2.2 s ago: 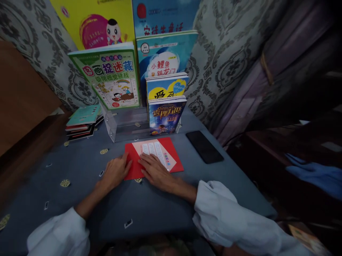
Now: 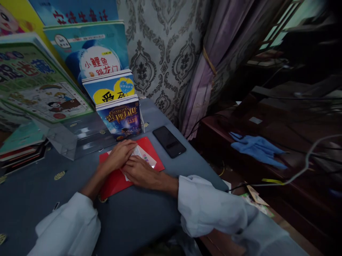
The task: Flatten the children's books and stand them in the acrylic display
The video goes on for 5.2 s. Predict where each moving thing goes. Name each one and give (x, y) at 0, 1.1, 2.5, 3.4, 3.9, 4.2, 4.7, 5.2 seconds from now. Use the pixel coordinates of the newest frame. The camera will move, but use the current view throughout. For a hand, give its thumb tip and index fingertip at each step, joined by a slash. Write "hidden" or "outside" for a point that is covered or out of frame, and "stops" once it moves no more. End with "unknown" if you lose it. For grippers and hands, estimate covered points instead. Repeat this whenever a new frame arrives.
black smartphone: (169, 142) (169, 142) (156, 121) stops
left hand: (134, 148)/(139, 147) (136, 146)/(143, 142) (137, 146)/(143, 142) (137, 147)/(143, 142) (137, 147)/(143, 143) (136, 147)/(143, 143) (140, 149)/(143, 142) (153, 162)/(156, 151)
right hand: (124, 173)/(121, 173) (155, 162)/(157, 168) (158, 140)/(155, 134) (145, 147)/(139, 141) (150, 150)/(144, 144) (155, 160)/(148, 152) (163, 174)/(155, 169) (164, 172)/(155, 170)

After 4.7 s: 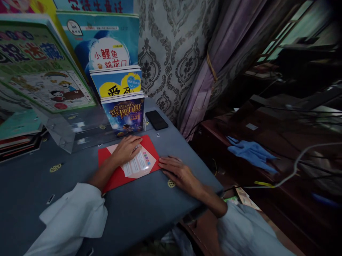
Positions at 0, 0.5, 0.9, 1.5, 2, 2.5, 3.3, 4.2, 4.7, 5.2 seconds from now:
left hand: (140, 146)/(143, 140) (152, 159)/(156, 149) (158, 173)/(160, 158) (153, 189)/(157, 170) (133, 201)/(139, 177) (102, 210)/(109, 191) (100, 210)/(109, 191) (101, 170)/(106, 163) (103, 159)/(106, 153) (101, 159)/(106, 152)
right hand: (163, 171)/(154, 166) (163, 170)/(154, 167) (164, 170)/(155, 168) (163, 171)/(155, 167) (162, 171)/(155, 168) (149, 179)/(142, 176) (144, 199)/(132, 183) (160, 186)/(149, 175) (140, 182)/(131, 172) (110, 167)/(108, 153)

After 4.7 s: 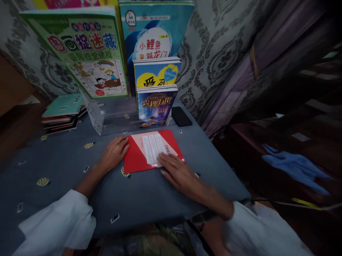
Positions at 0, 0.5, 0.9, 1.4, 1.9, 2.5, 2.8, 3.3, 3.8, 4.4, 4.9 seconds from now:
red children's picture book: (153, 150) (152, 150) (152, 150) (144, 168) (129, 186) (124, 220) (103, 223) (123, 144) (135, 149) (147, 159) (149, 155)
left hand: (129, 145)/(130, 140) (127, 145)/(130, 139) (127, 145)/(130, 139) (128, 146)/(132, 141) (135, 155)/(140, 146) (144, 174)/(151, 164) (143, 170)/(147, 177) (81, 143)/(108, 136) (108, 140)/(122, 138) (135, 157)/(125, 144) (131, 150)/(130, 148)
right hand: (163, 171)/(154, 161) (134, 153)/(132, 141) (163, 141)/(160, 132) (164, 183)/(164, 163) (157, 215)/(149, 201) (155, 251)/(150, 249) (133, 233)/(138, 210) (142, 137)/(144, 141) (152, 153)/(157, 159) (158, 154)/(162, 157) (163, 149)/(161, 144)

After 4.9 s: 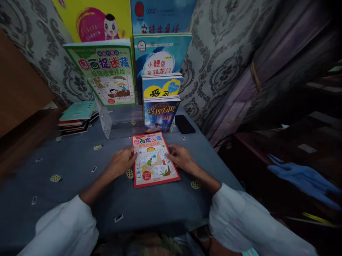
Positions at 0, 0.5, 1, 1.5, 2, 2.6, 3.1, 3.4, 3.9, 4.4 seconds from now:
left hand: (136, 154)/(135, 151) (137, 148)/(136, 141) (139, 144)/(138, 137) (139, 144)/(137, 138) (138, 144)/(138, 138) (138, 144)/(139, 138) (150, 145)/(151, 138) (158, 143)/(160, 137) (158, 141)/(161, 137) (160, 142)/(163, 137)
right hand: (166, 155)/(165, 150) (165, 154)/(164, 148) (145, 149)/(141, 142) (148, 147)/(145, 137) (159, 142)/(155, 136) (158, 143)/(154, 136) (159, 143)/(155, 136) (159, 143)/(156, 133) (162, 146)/(157, 136) (167, 160)/(160, 150)

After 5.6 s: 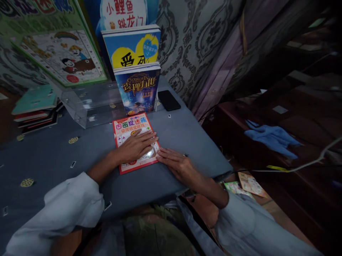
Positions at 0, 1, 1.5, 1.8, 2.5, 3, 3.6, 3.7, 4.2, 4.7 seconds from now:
red children's picture book: (137, 143) (135, 141) (135, 142) (135, 143) (136, 143) (137, 141) (138, 143) (138, 144) (130, 158) (111, 165)
left hand: (152, 147)/(159, 140) (114, 145)/(120, 134) (113, 181)/(124, 167) (119, 192)/(128, 174) (157, 181)/(159, 163) (156, 179)/(159, 163) (153, 135)/(155, 128) (150, 128)/(151, 121) (150, 151)/(155, 145) (142, 159)/(142, 147)
right hand: (165, 162)/(153, 159) (166, 163)/(153, 158) (165, 163)/(153, 158) (165, 163)/(153, 159) (168, 163)/(155, 159) (170, 163)/(159, 160) (172, 163)/(158, 160) (173, 163)/(159, 160) (159, 140)/(148, 133) (144, 140)/(135, 137)

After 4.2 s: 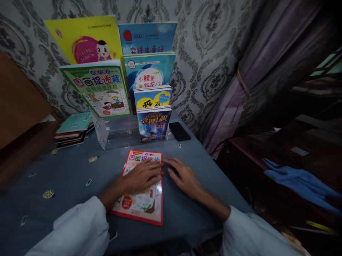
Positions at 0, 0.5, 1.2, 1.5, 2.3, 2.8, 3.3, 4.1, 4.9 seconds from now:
red children's picture book: (140, 184) (121, 188) (123, 186) (122, 188) (122, 187) (124, 182) stops
left hand: (160, 179)/(165, 174) (152, 187)/(152, 174) (148, 178)/(149, 172) (146, 182)/(147, 173) (118, 244)/(128, 212) (153, 208)/(147, 204) (145, 205)/(149, 204) (124, 166)/(121, 155) (121, 165)/(118, 157)
right hand: (169, 170)/(160, 161) (155, 167)/(146, 163) (158, 164)/(151, 163) (153, 171)/(149, 170) (146, 164)/(141, 162) (143, 185)/(135, 185) (146, 194)/(140, 188) (130, 164)/(131, 151) (137, 199)/(133, 180)

